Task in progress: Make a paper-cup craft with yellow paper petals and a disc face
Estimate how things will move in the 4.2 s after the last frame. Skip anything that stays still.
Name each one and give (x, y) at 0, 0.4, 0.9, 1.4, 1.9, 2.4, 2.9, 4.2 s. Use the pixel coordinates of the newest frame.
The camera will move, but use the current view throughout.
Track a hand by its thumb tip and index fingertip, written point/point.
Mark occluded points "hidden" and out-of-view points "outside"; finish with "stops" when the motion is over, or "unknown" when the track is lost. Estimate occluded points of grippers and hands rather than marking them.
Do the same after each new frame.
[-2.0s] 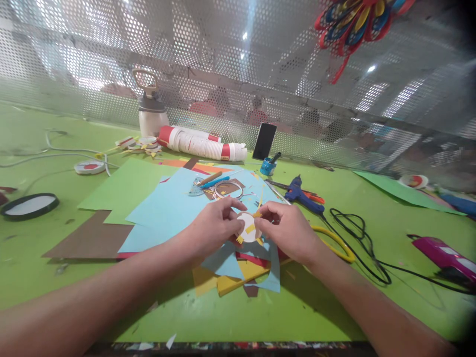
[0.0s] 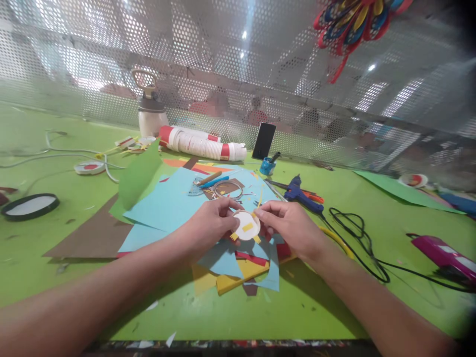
white paper-cup disc with yellow tabs: (246, 226) (247, 224) (248, 225) (249, 224) (245, 227) (235, 236) (233, 242) (235, 237)
small yellow paper petal: (248, 227) (249, 225) (250, 227) (250, 226) (246, 229) (243, 236) hidden (239, 240)
left hand: (242, 225)/(244, 213) (247, 220)/(246, 209) (247, 223)/(246, 211) (250, 221)/(247, 212) (241, 222)/(246, 217) (242, 224)/(244, 221) (237, 228)/(243, 225) (238, 226)/(240, 225)
right hand: (253, 212)/(257, 223) (256, 210)/(257, 214) (256, 206)/(253, 203) (256, 208)/(252, 202) (256, 217)/(253, 211) (240, 239)/(246, 240) (242, 235)/(246, 245) (243, 239)/(246, 245)

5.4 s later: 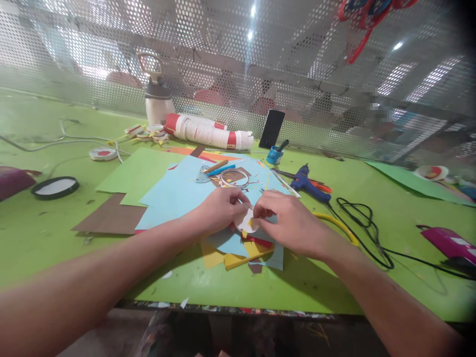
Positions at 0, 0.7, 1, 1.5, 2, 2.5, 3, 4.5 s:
white paper-cup disc with yellow tabs: (247, 221) (249, 219) (249, 218) (249, 221) (249, 219) (243, 213) (239, 207) (236, 207)
blue hot glue gun: (305, 182) (305, 182) (305, 182) (305, 182) (305, 182) (305, 182) (307, 179) (290, 196)
small yellow paper petal: (252, 220) (248, 198) (247, 199) (251, 198) (251, 198) (243, 192) (241, 189) (234, 187)
left hand: (248, 210)/(250, 210) (251, 206)/(246, 200) (253, 206)/(247, 207) (253, 203)/(244, 212) (249, 202)/(243, 211) (244, 196)/(237, 206) (239, 191)/(234, 201) (230, 192)/(225, 198)
right hand: (260, 218)/(257, 223) (253, 198)/(256, 202) (252, 198)/(255, 203) (254, 198)/(257, 202) (257, 196)/(259, 201) (299, 174)/(299, 180) (313, 190)/(309, 194) (295, 210)/(287, 211)

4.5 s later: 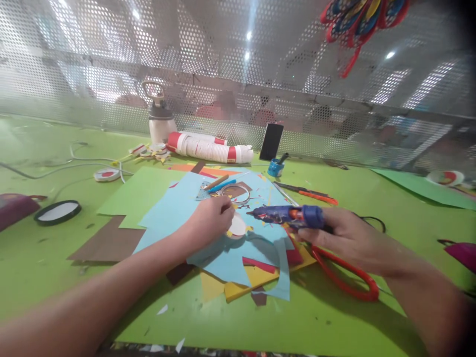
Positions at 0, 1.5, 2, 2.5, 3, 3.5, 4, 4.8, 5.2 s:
white paper-cup disc with yellow tabs: (237, 227) (238, 229) (238, 230) (238, 230) (238, 230) (237, 230) (242, 233) (244, 236) (248, 249)
blue hot glue gun: (292, 216) (276, 222) (276, 224) (276, 226) (275, 226) (282, 217) (316, 187) (300, 191) (304, 197)
small yellow paper petal: (234, 205) (235, 204) (235, 204) (236, 205) (236, 205) (236, 205) (241, 212) (244, 213) (255, 226)
left hand: (230, 211)/(225, 218) (230, 213)/(225, 222) (230, 214)/(225, 222) (230, 214)/(225, 222) (230, 214)/(225, 222) (230, 215)/(225, 222) (238, 216)/(233, 225) (242, 218)/(239, 228) (254, 229)/(249, 238)
right hand: (298, 233)/(290, 232) (281, 236)/(279, 240) (280, 238)/(278, 243) (281, 240)/(279, 244) (280, 242)/(278, 244) (285, 231)/(283, 233) (313, 196)/(316, 187) (307, 198)/(306, 191) (274, 218)/(271, 221)

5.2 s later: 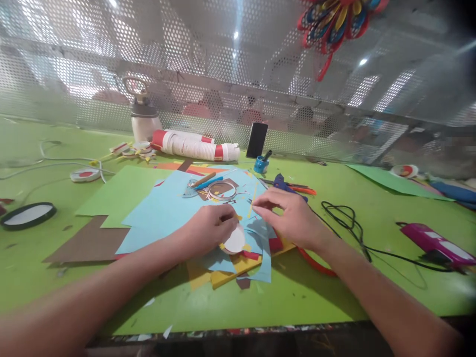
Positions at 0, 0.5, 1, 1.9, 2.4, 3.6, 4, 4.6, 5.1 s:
small yellow paper petal: (239, 218) (245, 228) (245, 223) (251, 217) (247, 216) (240, 223) stops
left hand: (238, 221)/(234, 229) (242, 230)/(240, 237) (242, 225)/(241, 233) (240, 223)/(239, 232) (231, 223)/(233, 229) stops
right hand: (256, 209)/(254, 212) (252, 228)/(250, 234) (251, 228)/(250, 231) (254, 223)/(254, 223) (246, 218)/(248, 218) (242, 226)/(243, 227) (242, 225)/(243, 227) (243, 227)/(244, 228) (245, 223)/(246, 219)

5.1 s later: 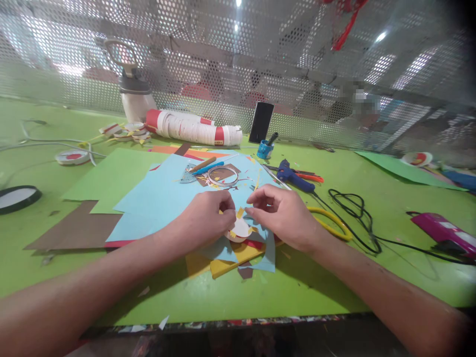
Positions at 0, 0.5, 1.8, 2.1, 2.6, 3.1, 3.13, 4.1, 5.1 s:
small yellow paper petal: (240, 213) (241, 216) (245, 215) (246, 216) (245, 216) (244, 218) (245, 218) (250, 212) (257, 202)
left hand: (233, 213)/(233, 219) (234, 215)/(233, 221) (234, 214)/(236, 221) (235, 216)/(237, 224) (234, 215)/(236, 222) (235, 217)/(237, 224) (236, 217)/(238, 224) (243, 213)/(245, 220) (243, 206)/(245, 210)
right hand: (247, 210)/(248, 206) (247, 222)/(249, 218) (249, 220)/(249, 220) (249, 221)/(251, 224) (249, 221)/(253, 226) (252, 219)/(252, 222) (252, 219)/(252, 222) (249, 212)/(254, 219) (263, 195)/(260, 213)

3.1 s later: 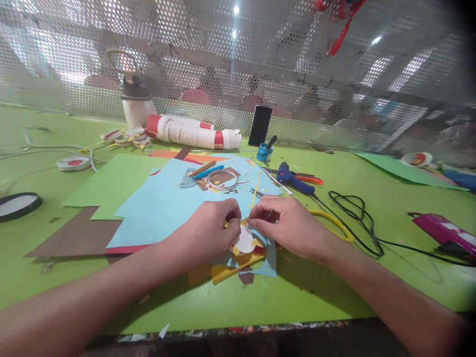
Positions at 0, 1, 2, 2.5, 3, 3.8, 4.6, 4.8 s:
white paper-cup disc with yellow tabs: (244, 239) (247, 238) (248, 230) (240, 214) (242, 212) (261, 219) stops
small yellow paper petal: (245, 222) (250, 216) (256, 206) (242, 193) (242, 191) (250, 203) stops
left hand: (236, 221)/(238, 229) (243, 217)/(245, 224) (243, 210)/(244, 214) (233, 198)/(230, 198) (238, 196)/(229, 197) (251, 214)/(251, 222) (255, 218)/(250, 218) (256, 217)/(252, 219)
right hand: (252, 223)/(252, 226) (249, 216)/(254, 223) (263, 199)/(259, 217) (262, 200)/(258, 217) (251, 212)/(249, 191) (273, 213)/(258, 204) (268, 197)/(260, 186) (268, 197)/(259, 188)

